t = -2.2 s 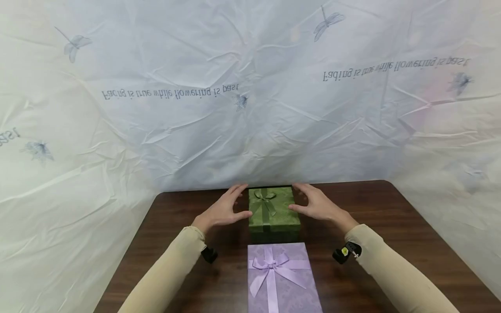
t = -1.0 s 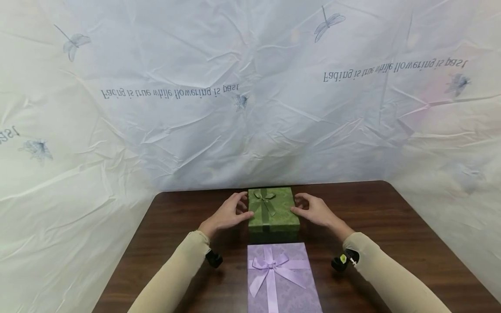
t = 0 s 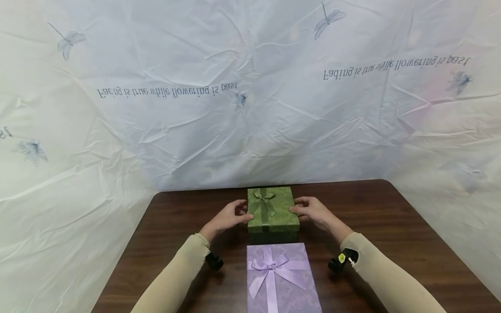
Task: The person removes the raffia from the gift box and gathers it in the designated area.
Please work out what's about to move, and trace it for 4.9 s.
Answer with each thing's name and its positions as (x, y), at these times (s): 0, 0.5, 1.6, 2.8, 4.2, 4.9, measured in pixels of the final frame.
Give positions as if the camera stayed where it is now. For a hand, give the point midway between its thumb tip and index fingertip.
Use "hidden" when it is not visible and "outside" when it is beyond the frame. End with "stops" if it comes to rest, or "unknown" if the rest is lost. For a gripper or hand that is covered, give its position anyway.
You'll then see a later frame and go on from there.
green gift box lid: (272, 209) (273, 209) (272, 208) (272, 196) (273, 177) (271, 183)
left hand: (251, 210) (251, 210) (250, 208) (250, 200) (251, 186) (246, 187)
right hand: (294, 205) (295, 205) (295, 203) (296, 190) (302, 180) (301, 183)

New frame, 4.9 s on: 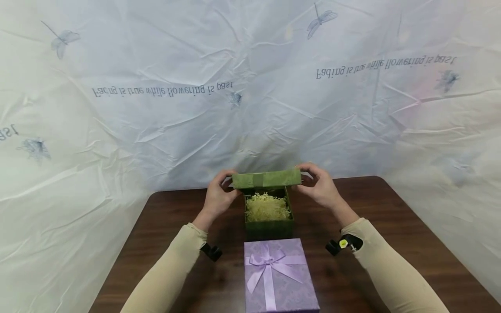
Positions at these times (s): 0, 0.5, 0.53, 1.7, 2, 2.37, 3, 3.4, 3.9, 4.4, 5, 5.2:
green gift box lid: (267, 180) (264, 182) (264, 181) (268, 188) (267, 190) (267, 189) (266, 188) (268, 186) (270, 185) (269, 182) (266, 185) (263, 186)

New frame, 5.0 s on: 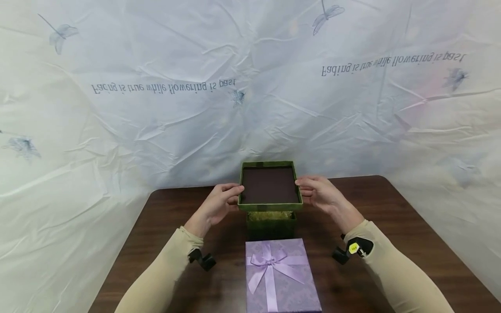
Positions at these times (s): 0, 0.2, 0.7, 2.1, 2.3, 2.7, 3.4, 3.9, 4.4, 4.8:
green gift box lid: (269, 185) (267, 186) (257, 188) (231, 196) (229, 197) (222, 197) (211, 201) (207, 205) (203, 208) (203, 210)
left hand: (244, 187) (242, 187) (231, 189) (206, 198) (204, 198) (196, 198) (187, 203) (184, 207) (180, 209) (179, 211)
right hand: (300, 182) (300, 183) (286, 182) (259, 190) (256, 192) (247, 191) (235, 197) (231, 203) (229, 205) (227, 208)

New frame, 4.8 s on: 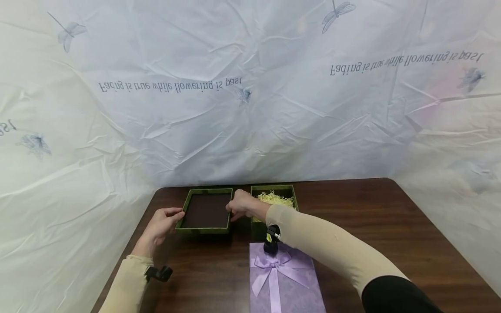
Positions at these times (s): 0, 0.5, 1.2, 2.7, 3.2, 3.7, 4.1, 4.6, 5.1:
green gift box lid: (207, 210) (206, 213) (205, 217) (205, 220) (205, 222) (204, 226) stops
left hand: (183, 212) (183, 216) (182, 221) (183, 225) (183, 227) stops
right hand: (231, 209) (228, 213) (228, 215) (227, 221) (230, 223) (226, 229) (223, 230) (220, 225) (223, 220)

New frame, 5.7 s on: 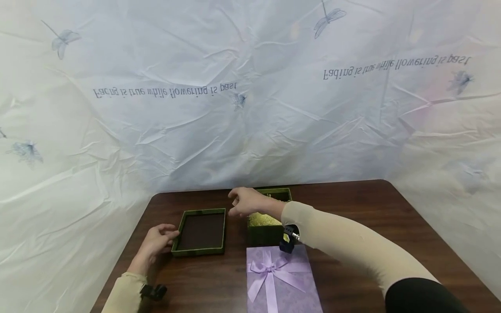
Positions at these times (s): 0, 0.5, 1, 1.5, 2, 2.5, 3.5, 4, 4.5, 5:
pale yellow shredded raffia: (264, 218) (264, 218) (264, 218) (264, 218) (264, 218) (280, 213) (270, 213) stops
left hand: (176, 231) (187, 219) (209, 215) (225, 213) (244, 212) (254, 214) stops
right hand: (229, 207) (247, 199) (258, 201) (262, 205) (263, 212) (264, 218) (263, 220) stops

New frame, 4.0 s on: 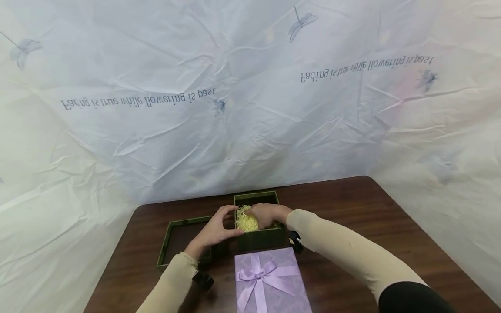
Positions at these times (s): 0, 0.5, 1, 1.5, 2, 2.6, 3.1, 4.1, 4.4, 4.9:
pale yellow shredded raffia: (249, 221) (248, 221) (249, 222) (249, 222) (251, 220) (253, 219) (254, 216) (255, 211) (255, 209) (256, 206)
right hand: (250, 225) (249, 225) (251, 228) (252, 225) (252, 222) (254, 216) (257, 212) (258, 204) (259, 202) (260, 198)

